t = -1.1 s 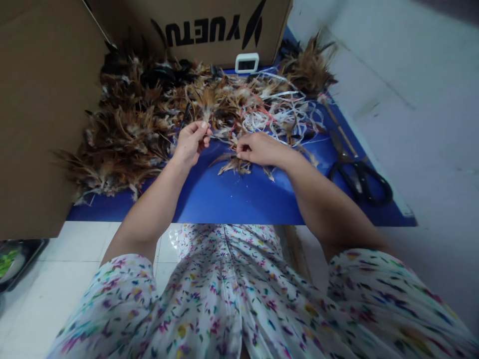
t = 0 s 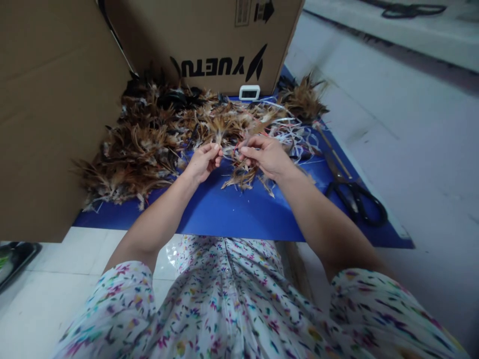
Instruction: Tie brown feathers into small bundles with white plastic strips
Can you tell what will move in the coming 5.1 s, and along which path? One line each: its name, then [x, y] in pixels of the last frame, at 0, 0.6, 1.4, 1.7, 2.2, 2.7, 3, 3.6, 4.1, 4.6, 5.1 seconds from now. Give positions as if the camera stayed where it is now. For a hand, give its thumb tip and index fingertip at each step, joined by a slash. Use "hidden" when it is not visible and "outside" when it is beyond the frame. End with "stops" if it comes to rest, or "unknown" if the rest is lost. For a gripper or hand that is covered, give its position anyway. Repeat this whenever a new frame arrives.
bundle of brown feathers: [218, 133] [232, 139] [231, 143] [229, 135] [220, 129] [222, 132] [228, 135] [233, 138] [231, 135] [235, 142] [236, 142]
single brown feather: [253, 133] [253, 144] [248, 148] hidden hidden hidden hidden hidden hidden hidden hidden
single brown feather: hidden hidden hidden hidden [247, 156] [250, 143] [251, 143] [250, 137] [247, 145] stops
left hand: [222, 145]/[219, 150] [238, 153]/[230, 161] [237, 155]/[232, 161] [232, 150]/[226, 156] [221, 144]/[218, 149] [223, 145]/[221, 151] [229, 149]/[227, 153] [231, 153]/[230, 156] stops
right hand: [235, 150]/[242, 149] [235, 150]/[237, 150] [235, 153]/[234, 154] [238, 153]/[236, 151] [249, 153]/[245, 156] [246, 138]/[255, 139] [251, 131]/[256, 136] [244, 136]/[247, 137] [231, 149]/[234, 153] [236, 143]/[238, 150] [237, 146]/[236, 151]

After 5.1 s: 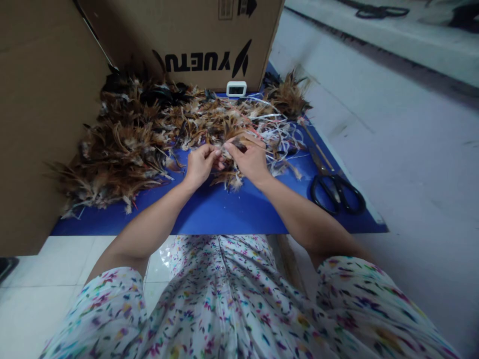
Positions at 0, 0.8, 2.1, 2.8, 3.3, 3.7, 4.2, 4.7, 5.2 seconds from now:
bundle of brown feathers: [224, 140] [220, 132] [208, 123] [212, 126] stops
pink plastic strip: hidden hidden [254, 137] [263, 120] [286, 105] [291, 112] [284, 119] stops
left hand: [222, 150]/[219, 155] [222, 145]/[214, 151] [212, 134]/[205, 145] [216, 137]/[206, 147] [216, 137]/[206, 146] [215, 137]/[206, 146] [214, 139]/[208, 147] [215, 138]/[209, 147] [220, 140]/[210, 149]
right hand: [225, 143]/[225, 148] [252, 114]/[247, 120] [251, 152]/[252, 156] [280, 114]/[284, 125] [306, 114]/[305, 119] [316, 110]/[312, 120] [291, 130]/[295, 133] [279, 152]/[278, 153] [277, 145]/[281, 148]

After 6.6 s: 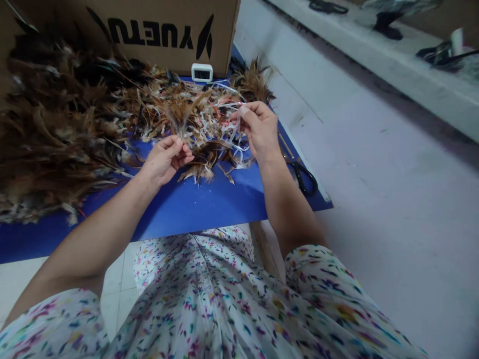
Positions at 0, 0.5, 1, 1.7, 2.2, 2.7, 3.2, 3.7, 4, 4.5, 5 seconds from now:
white plastic strip: [238, 115] [250, 109] [268, 96] [274, 93] [258, 110] hidden hidden hidden hidden hidden hidden
dark brown feather: hidden hidden hidden hidden hidden hidden [223, 145] [223, 145] [224, 143] [249, 128] hidden
right hand: [241, 101]/[241, 112] [269, 86]/[267, 97] [292, 81]/[279, 87] [281, 82]/[267, 90] [261, 98]/[262, 104] [256, 143]/[256, 144] [255, 152]/[256, 151] [232, 140]/[227, 133] [228, 141]/[224, 143] [248, 122]/[243, 125] unknown

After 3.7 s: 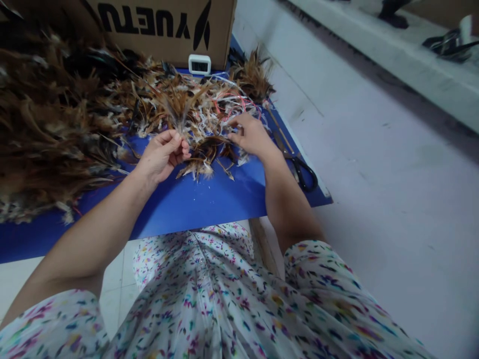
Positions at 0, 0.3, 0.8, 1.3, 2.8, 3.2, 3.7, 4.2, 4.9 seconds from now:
bundle of brown feathers: [180, 113] [179, 113] [179, 113] [179, 113] [180, 114] [179, 114] [179, 115] [174, 117] [169, 109]
dark brown feather: [222, 141] [223, 139] [249, 123] hidden hidden hidden hidden hidden hidden
tangle of white and pink strips: [232, 110] [232, 110] [232, 110] [232, 110] [232, 110] [232, 110] [232, 110] [232, 110] [227, 83]
left hand: [188, 130]/[177, 142] [188, 131]/[176, 143] [187, 132]/[177, 142] [189, 130]/[177, 142] [188, 132]/[178, 143] [188, 132]/[178, 142] [187, 132]/[178, 143] [183, 133]/[175, 143] [171, 127]/[169, 139]
right hand: [231, 135]/[226, 128] [227, 136]/[223, 138] [248, 116]/[243, 119] unknown

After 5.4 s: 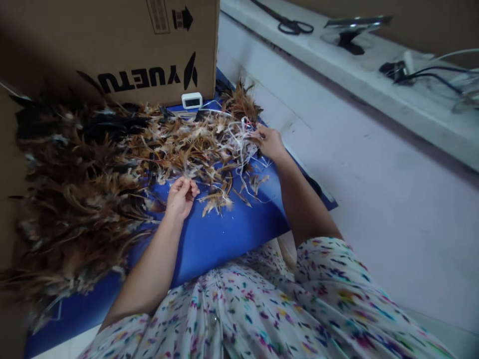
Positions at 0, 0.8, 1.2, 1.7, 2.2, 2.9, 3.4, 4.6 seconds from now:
bundle of brown feathers: [185, 166] [191, 161] [191, 162] [194, 162] [196, 165] stops
tangle of white and pink strips: [244, 143] [249, 143] [251, 142] [253, 143] [249, 143] [244, 149] [247, 153] [247, 153]
white plastic strip: hidden hidden hidden hidden hidden hidden [242, 152] [214, 169]
left hand: [192, 180]/[188, 183] [201, 178]/[194, 184] stops
right hand: [250, 137]/[250, 139] [229, 157]/[229, 157] [242, 146]/[242, 147] [246, 150]/[255, 132] [256, 138]/[260, 141] [235, 161]/[237, 154] [245, 153]/[243, 155] [216, 177]/[219, 178]

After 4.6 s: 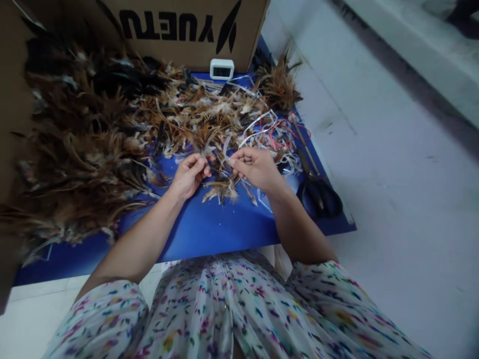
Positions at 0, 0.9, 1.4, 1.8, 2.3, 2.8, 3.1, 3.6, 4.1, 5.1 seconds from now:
bundle of brown feathers: [203, 143] [214, 151] [222, 156] [221, 167] [227, 157] [218, 158] [217, 158] [220, 149] stops
white plastic strip: [227, 153] [220, 175] [220, 165] [220, 168] [214, 164] [210, 166] [213, 160] [208, 163] [209, 162] [212, 166]
left hand: [208, 160]/[202, 165] [214, 165]/[210, 169] [215, 167]/[210, 173] [218, 177]/[220, 177] [207, 166]/[208, 169] [206, 164]/[208, 168] [213, 170]/[214, 172] [207, 161]/[206, 166] [209, 164]/[207, 166] [211, 166]/[206, 163]
right hand: [227, 161]/[230, 164] [228, 178]/[226, 179] [229, 171]/[226, 175] [219, 159]/[220, 166] [215, 164]/[221, 162] [214, 170]/[213, 174] [217, 156]/[217, 163] [207, 166]/[214, 163] [210, 160]/[213, 162] [212, 163]/[219, 165]

